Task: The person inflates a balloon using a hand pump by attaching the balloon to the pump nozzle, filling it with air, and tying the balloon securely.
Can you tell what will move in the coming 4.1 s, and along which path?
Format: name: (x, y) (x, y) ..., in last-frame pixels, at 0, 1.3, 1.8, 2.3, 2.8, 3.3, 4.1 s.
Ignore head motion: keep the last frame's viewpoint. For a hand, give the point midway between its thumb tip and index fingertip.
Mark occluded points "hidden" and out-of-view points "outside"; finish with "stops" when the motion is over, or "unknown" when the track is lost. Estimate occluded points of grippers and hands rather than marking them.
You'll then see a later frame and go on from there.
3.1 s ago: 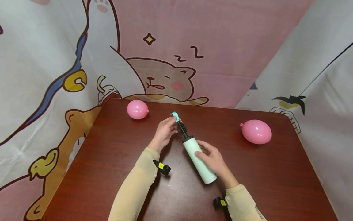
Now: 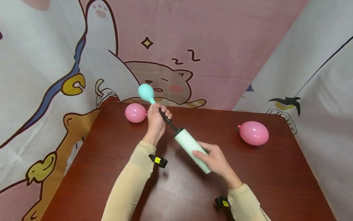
light blue balloon: (146, 93) (143, 91) (155, 95) (136, 91) (153, 97) (139, 91) (135, 94)
mint green hand pump: (191, 149) (195, 152) (191, 146) (201, 156) (191, 147) (196, 152) (193, 155)
left hand: (161, 104) (158, 104) (167, 109) (154, 104) (169, 111) (159, 105) (155, 109)
right hand: (197, 149) (202, 153) (197, 148) (206, 157) (197, 149) (201, 152) (198, 155)

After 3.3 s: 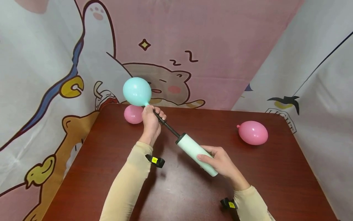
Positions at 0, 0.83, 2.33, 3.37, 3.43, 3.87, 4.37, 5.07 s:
light blue balloon: (137, 92) (133, 96) (133, 89) (155, 97) (156, 99) (160, 100) (163, 101) (167, 102)
mint green hand pump: (195, 153) (192, 156) (201, 159) (195, 152) (197, 154) (198, 157) (200, 164) (214, 156)
left hand: (157, 107) (153, 110) (152, 107) (175, 117) (175, 118) (177, 120) unknown
right hand: (200, 153) (197, 156) (205, 158) (192, 142) (191, 141) (188, 143) (191, 150) (208, 140)

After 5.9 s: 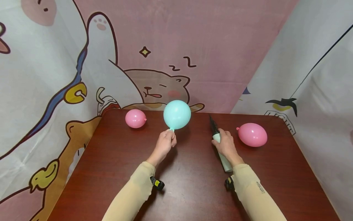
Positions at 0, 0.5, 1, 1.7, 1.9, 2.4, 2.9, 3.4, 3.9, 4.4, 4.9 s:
light blue balloon: (177, 115) (178, 118) (183, 116) (190, 120) (192, 120) (206, 117) (193, 117) (196, 117) (187, 122) (189, 119) (192, 118)
left hand: (177, 137) (178, 139) (182, 138) (192, 143) (192, 143) (186, 143) (187, 142) (184, 140) (181, 137) (194, 143) (196, 140)
right hand: (220, 135) (223, 133) (214, 130) (192, 132) (191, 131) (202, 128) (199, 130) (200, 130) (193, 132) (196, 126) (198, 127)

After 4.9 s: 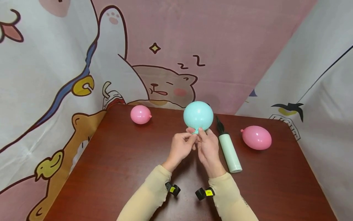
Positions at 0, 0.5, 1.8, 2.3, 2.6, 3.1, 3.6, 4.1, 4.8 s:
left hand: (201, 139) (197, 131) (198, 133) stops

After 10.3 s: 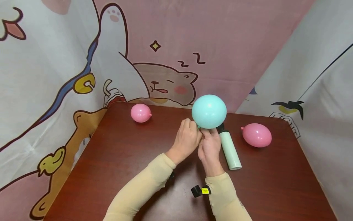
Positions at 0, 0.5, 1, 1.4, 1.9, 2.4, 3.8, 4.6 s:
right hand: (208, 123) (209, 124) (209, 122) (208, 124) (205, 125) (204, 125) (205, 127) (201, 130)

